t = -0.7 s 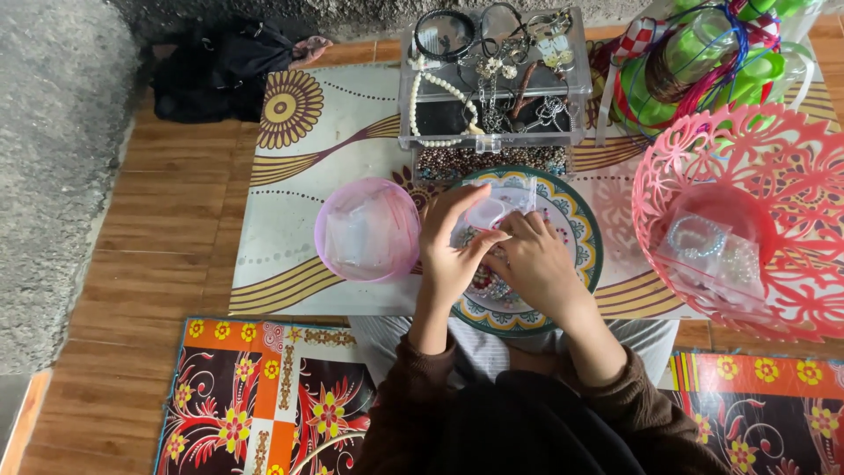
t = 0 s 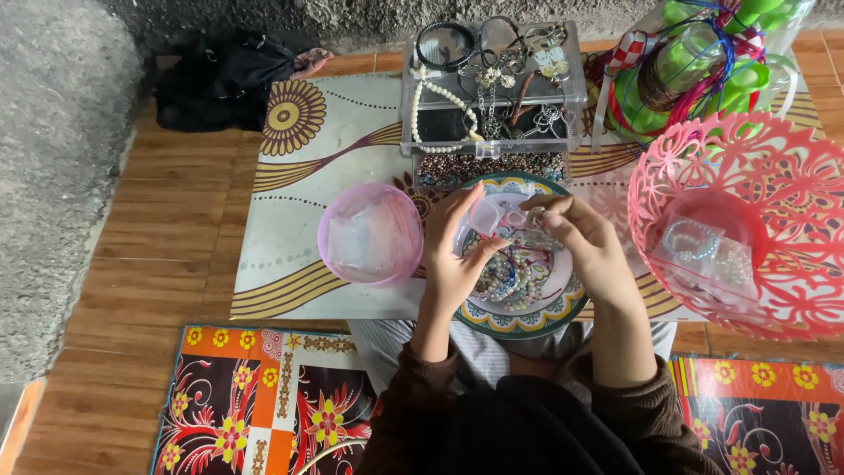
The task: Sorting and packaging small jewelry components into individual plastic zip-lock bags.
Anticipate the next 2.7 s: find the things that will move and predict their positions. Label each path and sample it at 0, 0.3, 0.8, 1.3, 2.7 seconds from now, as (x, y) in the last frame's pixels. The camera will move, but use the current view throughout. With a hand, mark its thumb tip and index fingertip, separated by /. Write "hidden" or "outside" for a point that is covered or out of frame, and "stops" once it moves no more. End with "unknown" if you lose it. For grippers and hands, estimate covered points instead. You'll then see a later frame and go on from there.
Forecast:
small clear zip-lock bag: (497, 215) (514, 222) (520, 228) (526, 229) (518, 239)
pale green beaded bracelet: (538, 219) (560, 209) (552, 208) (550, 205) (541, 209)
left hand: (512, 239)/(478, 182) (537, 257)/(510, 194) (557, 252)/(522, 204) (556, 246)/(521, 204) (548, 249)/(509, 204)
right hand: (547, 214)/(538, 221) (574, 203)/(571, 201) (571, 194)/(574, 192) (559, 186)/(568, 185) (563, 201)/(566, 196)

